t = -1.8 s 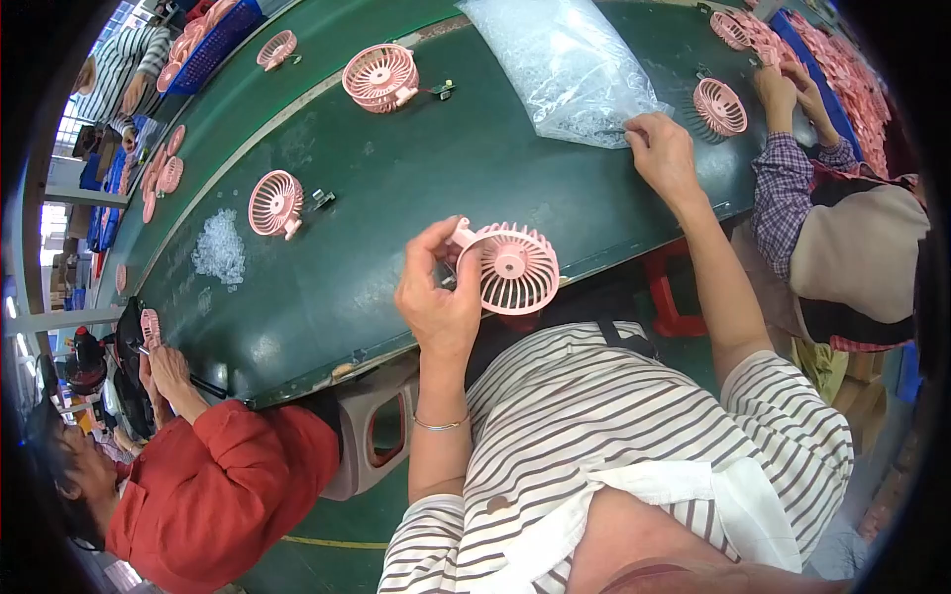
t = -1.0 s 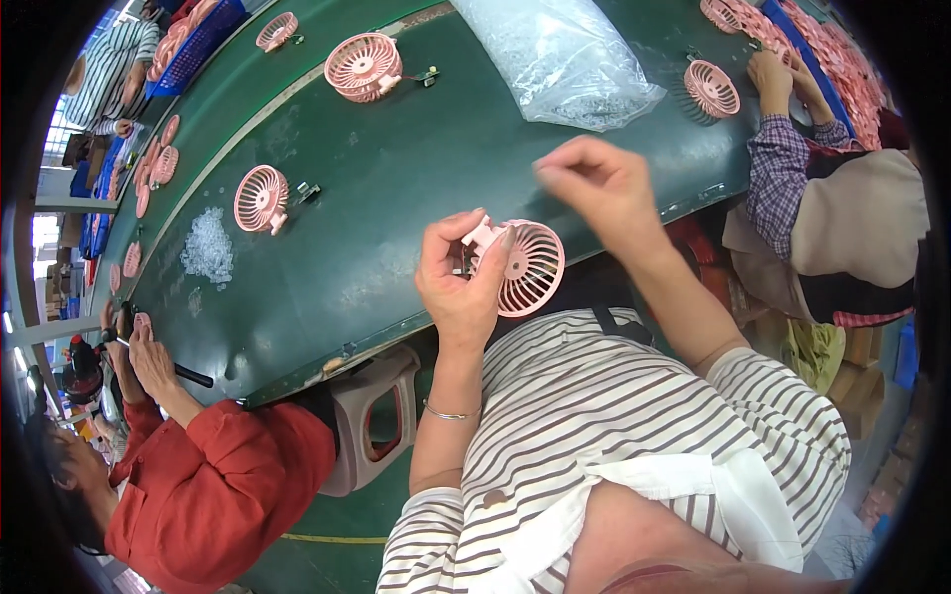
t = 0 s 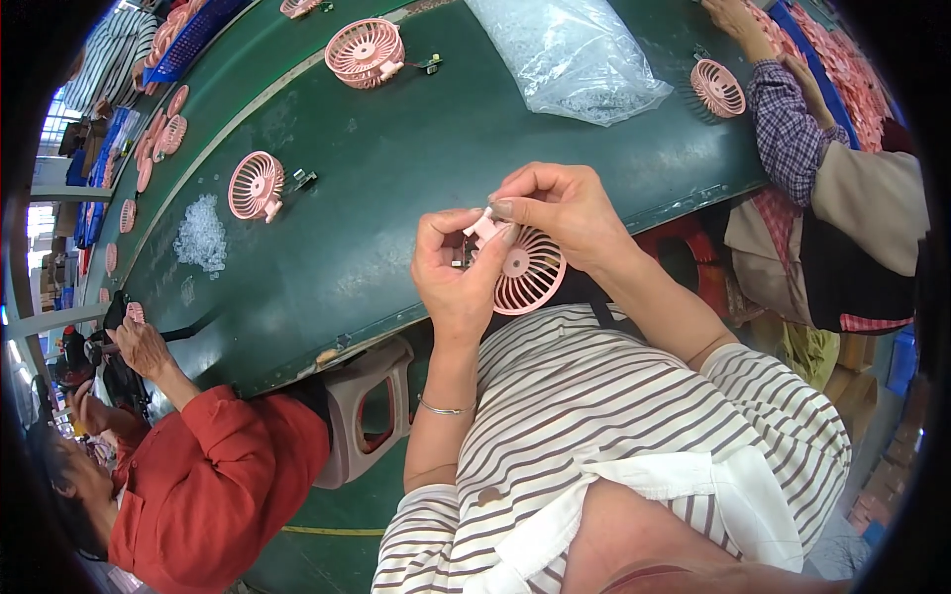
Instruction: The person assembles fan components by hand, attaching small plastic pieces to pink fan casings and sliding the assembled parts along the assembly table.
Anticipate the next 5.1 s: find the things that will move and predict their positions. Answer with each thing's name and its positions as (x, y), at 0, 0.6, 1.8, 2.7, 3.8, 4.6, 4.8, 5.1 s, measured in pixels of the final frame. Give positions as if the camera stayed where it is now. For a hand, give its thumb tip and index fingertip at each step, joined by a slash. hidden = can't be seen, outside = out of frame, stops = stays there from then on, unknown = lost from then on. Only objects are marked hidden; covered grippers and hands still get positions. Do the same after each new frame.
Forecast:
pink fan casing: (520, 267) (520, 266) (674, 118) (676, 64) stops
pink fan casing: (364, 50) (364, 50) (364, 50) (413, 171) (454, 228) (496, 258) (498, 248) (504, 244)
left hand: (508, 228)/(472, 218) (512, 232)/(473, 222) (355, 89)/(345, 75) (431, 156)/(416, 164) (416, 206)/(395, 197) (463, 228)/(442, 215) (466, 221)/(441, 211) (481, 222)/(451, 199)
right hand: (500, 206)/(497, 201) (502, 206)/(495, 200) (690, 99)/(679, 87) (617, 105)/(625, 100) (645, 123)/(642, 115) (512, 139)/(508, 134) (492, 178)/(489, 169) (495, 180)/(493, 171)

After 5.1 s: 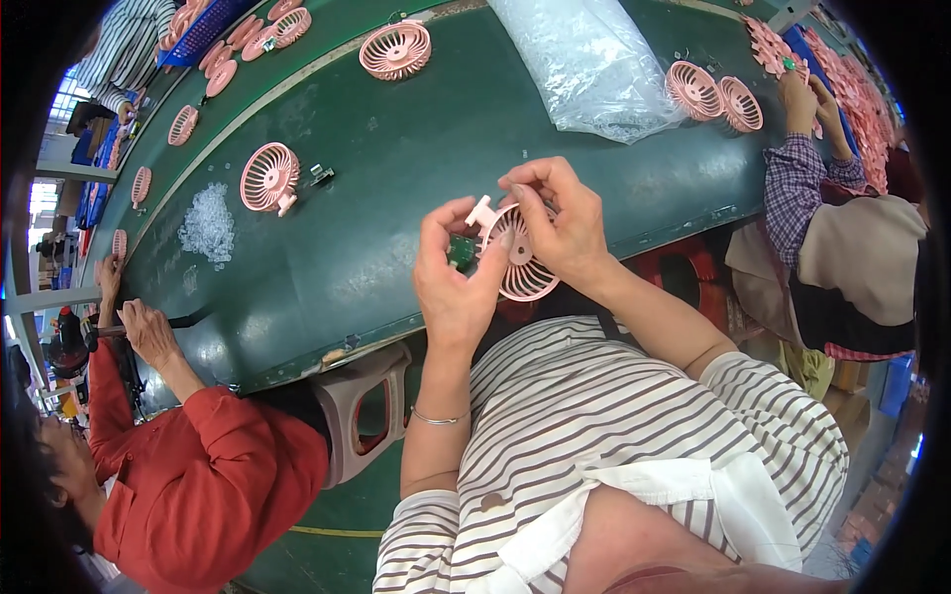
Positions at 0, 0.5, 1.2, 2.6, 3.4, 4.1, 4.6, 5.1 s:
pink fan casing: (519, 254) (534, 274) (518, 277) (713, 79) (729, 88) stops
pink fan casing: (395, 50) (395, 50) (395, 50) (399, 52) (428, 201) (499, 269) (498, 274) (492, 276)
left hand: (497, 231)/(468, 206) (509, 245)/(484, 217) (496, 247)/(472, 224) (388, 46)/(392, 15) (385, 167)/(364, 149) (476, 240)/(446, 208) stops
right hand: (514, 190)/(513, 181) (518, 206)/(510, 186) (515, 220)/(505, 201) (739, 74)/(723, 73) (537, 156)/(547, 150) (477, 199)/(473, 197) (483, 202)/(478, 201) (501, 239)/(482, 219)

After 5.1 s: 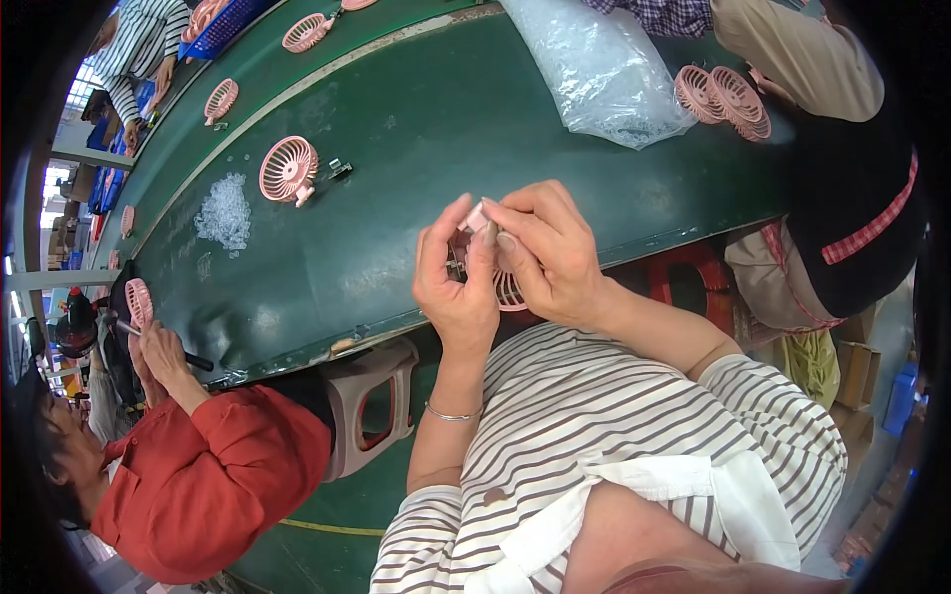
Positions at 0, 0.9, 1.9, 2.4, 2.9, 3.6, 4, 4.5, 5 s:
pink fan casing: (505, 267) (656, 232) (736, 141) (735, 132) stops
pink fan casing: (288, 168) (292, 173) (497, 271) (539, 298) (519, 277) (539, 280) (548, 288) (539, 318) (529, 305)
left hand: (489, 230)/(469, 204) (283, 202)/(273, 212) (438, 242)/(445, 217) (512, 261)/(491, 229) (502, 250)/(479, 214) (516, 255)/(485, 227) (529, 264)/(494, 243) (527, 277)/(496, 259) (513, 272)/(483, 258)
right hand: (515, 229)/(499, 208) (660, 189)/(645, 172) (757, 126)/(765, 118) (618, 127)/(622, 124) (629, 127)/(634, 126) (615, 154)/(607, 139) (532, 217)/(520, 203) (531, 248)/(517, 236) (519, 287)/(507, 247)

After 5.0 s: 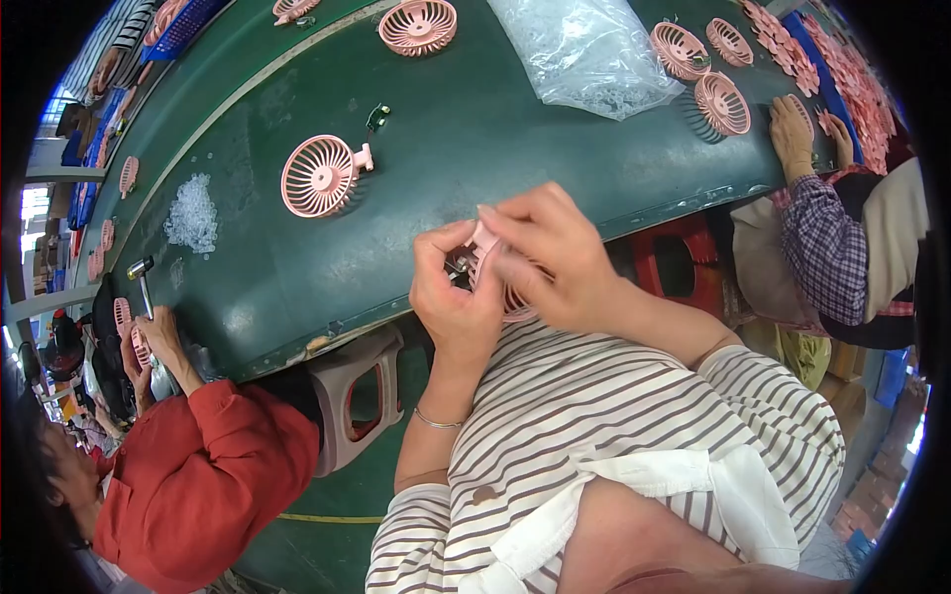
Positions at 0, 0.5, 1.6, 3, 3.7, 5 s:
pink fan casing: (514, 278) (519, 261) (710, 24) stops
pink fan casing: (319, 175) (319, 175) (378, 183) (532, 292) (523, 277) (741, 47)
left hand: (500, 244)/(467, 231) (497, 233)/(472, 207) (349, 163)/(326, 178) (507, 258)/(490, 219) (492, 244)/(467, 224) outside
right hand: (505, 260)/(491, 218) (524, 235)/(489, 213) (632, 98)/(633, 91) (522, 191)/(513, 182) (514, 220)/(496, 210) (758, 40)/(759, 37)

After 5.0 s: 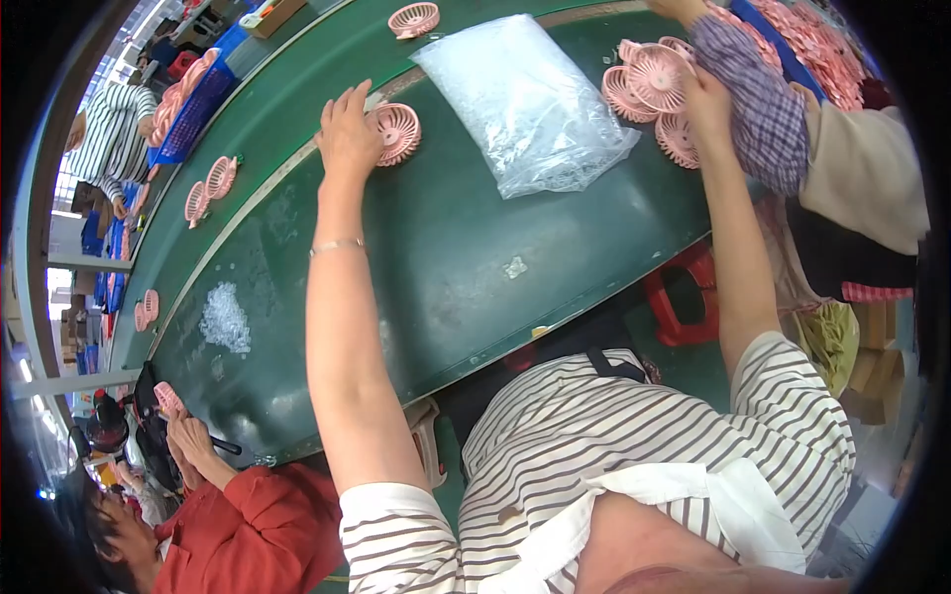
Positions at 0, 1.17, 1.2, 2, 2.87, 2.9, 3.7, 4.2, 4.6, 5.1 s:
pink fan casing: (658, 77) (556, 79) stops
pink fan casing: (389, 134) (440, 347) (442, 347) (462, 354) (469, 353) (469, 353) (464, 349) (461, 346) (467, 348) (608, 99)
left hand: (366, 115)/(364, 92) (412, 316)/(395, 289) (414, 318)/(399, 291) (441, 321)/(427, 296) (451, 325)/(424, 310) (452, 326)/(424, 311) (449, 325)/(425, 311) (440, 319)/(414, 307) (450, 319)/(430, 305) (331, 217)/(358, 184)
right hand: (669, 63)/(671, 60) (554, 181)/(558, 176) (554, 179)/(558, 174) (493, 233)/(484, 226) (457, 295)/(449, 285) (458, 296)/(449, 286) (462, 300)/(450, 286) (469, 307)/(444, 284) (467, 321)/(454, 295) (625, 84)/(620, 90)

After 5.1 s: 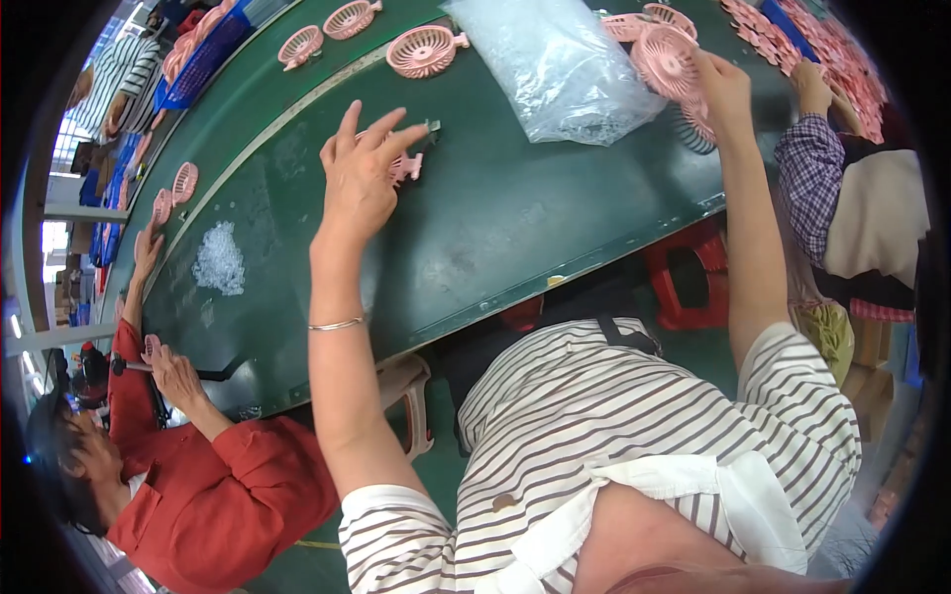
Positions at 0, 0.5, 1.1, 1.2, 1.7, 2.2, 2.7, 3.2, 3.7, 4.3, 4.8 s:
pink fan casing: (383, 160) (416, 207) (475, 280) (482, 288) (500, 290) (497, 296) (491, 301) (492, 307) (487, 307) (525, 277) (715, 92)
pink fan casing: (422, 50) (422, 50) (422, 50) (422, 50) (422, 50) (422, 50) (422, 50) (422, 50) (422, 50) (422, 50) (414, 72)
left hand: (380, 161)/(411, 128) (385, 192)/(373, 175) (445, 256)/(435, 224) (457, 261)/(445, 228) (468, 263)/(453, 234) (480, 266)/(462, 240) (481, 267)/(457, 254) (486, 280)/(459, 266) (482, 276)/(454, 260) (505, 257)/(492, 232) (414, 98)/(401, 88)
right hand: (685, 50)/(679, 55) (624, 118)/(622, 108) (608, 145)/(606, 137) (613, 143)/(610, 135) (555, 180)/(550, 175) (487, 235)/(483, 229) (480, 245)/(480, 235) (487, 251)/(485, 245) (494, 265)/(478, 248) (530, 249)/(505, 227) (730, 86)/(729, 75)

